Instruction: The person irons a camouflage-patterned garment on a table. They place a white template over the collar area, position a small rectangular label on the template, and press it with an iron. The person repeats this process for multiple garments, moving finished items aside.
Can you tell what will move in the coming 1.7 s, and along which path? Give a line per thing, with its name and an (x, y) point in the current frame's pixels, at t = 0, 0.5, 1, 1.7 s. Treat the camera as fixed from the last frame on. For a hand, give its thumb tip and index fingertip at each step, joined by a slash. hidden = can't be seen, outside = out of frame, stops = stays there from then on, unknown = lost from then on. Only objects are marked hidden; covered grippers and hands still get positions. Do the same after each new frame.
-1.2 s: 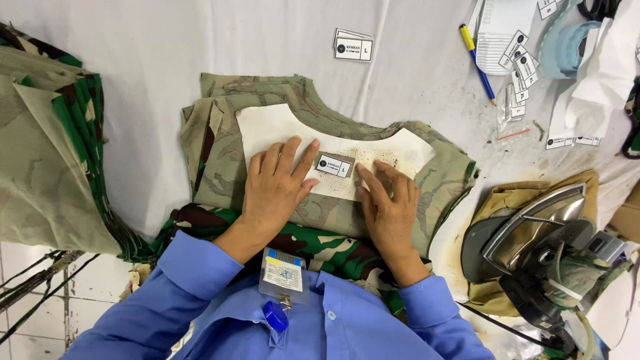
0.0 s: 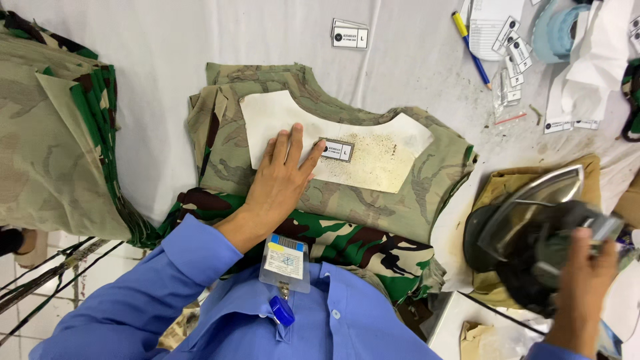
steam iron: (540, 236) (392, 173) (392, 190) (542, 249)
white collar template: (337, 135) (337, 135) (337, 135) (321, 80)
left hand: (310, 175)/(322, 141) (309, 174)/(320, 141) (275, 131)/(262, 98) (205, 79)/(196, 72)
right hand: (583, 231)/(581, 238) (389, 206)/(402, 173) (398, 209)/(409, 185) (433, 201)/(456, 181)

